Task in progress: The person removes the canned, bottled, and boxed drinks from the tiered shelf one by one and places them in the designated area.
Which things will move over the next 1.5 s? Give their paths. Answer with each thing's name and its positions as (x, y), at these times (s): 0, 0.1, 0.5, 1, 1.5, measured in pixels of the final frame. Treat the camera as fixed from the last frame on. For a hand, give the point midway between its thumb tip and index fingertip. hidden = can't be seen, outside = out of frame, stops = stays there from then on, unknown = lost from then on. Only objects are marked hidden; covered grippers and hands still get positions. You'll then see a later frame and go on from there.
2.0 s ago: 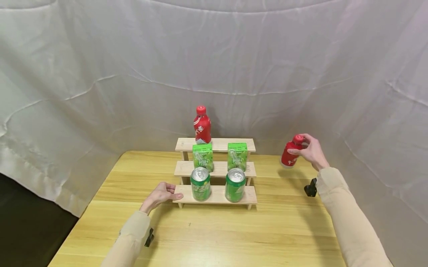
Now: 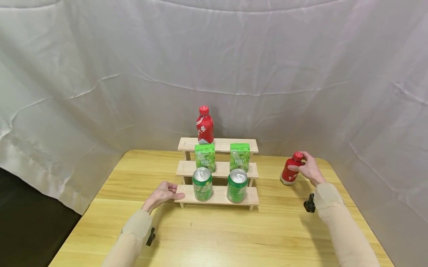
right hand: (293, 160) (293, 158) (291, 149) (276, 128) (240, 115)

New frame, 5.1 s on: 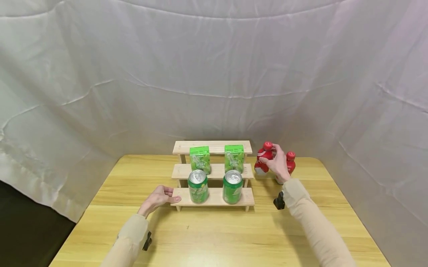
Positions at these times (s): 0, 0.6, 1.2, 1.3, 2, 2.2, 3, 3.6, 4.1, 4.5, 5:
green juice box: (234, 159) (234, 159) (234, 159) (234, 159) (234, 159) (234, 159) (233, 159) (238, 158) (254, 158) (270, 167) (285, 179)
right hand: (267, 151) (266, 157) (267, 159) (267, 159) (261, 149) (255, 148) (240, 147) (245, 147) (264, 149) (280, 158) (295, 170)

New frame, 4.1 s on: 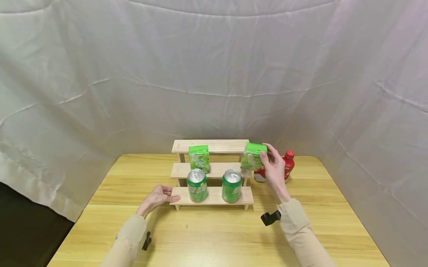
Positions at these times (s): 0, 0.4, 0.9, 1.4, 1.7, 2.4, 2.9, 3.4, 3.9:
green juice box: (253, 157) (269, 166) (284, 178) (287, 183) (288, 183) stops
right hand: (263, 148) (280, 157) (294, 169) (297, 172) (298, 173) (299, 174) (300, 170) (279, 154) (224, 148)

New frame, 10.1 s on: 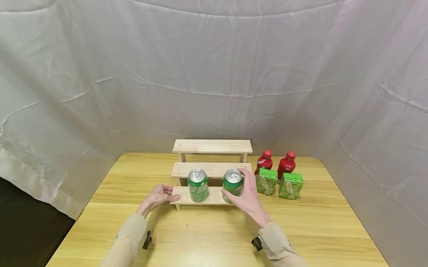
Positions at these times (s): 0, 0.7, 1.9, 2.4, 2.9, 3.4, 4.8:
green soda can: (232, 185) (232, 185) (279, 192) (294, 198) stops
right hand: (232, 180) (232, 180) (280, 187) (295, 193) (297, 195) (298, 195) (262, 178)

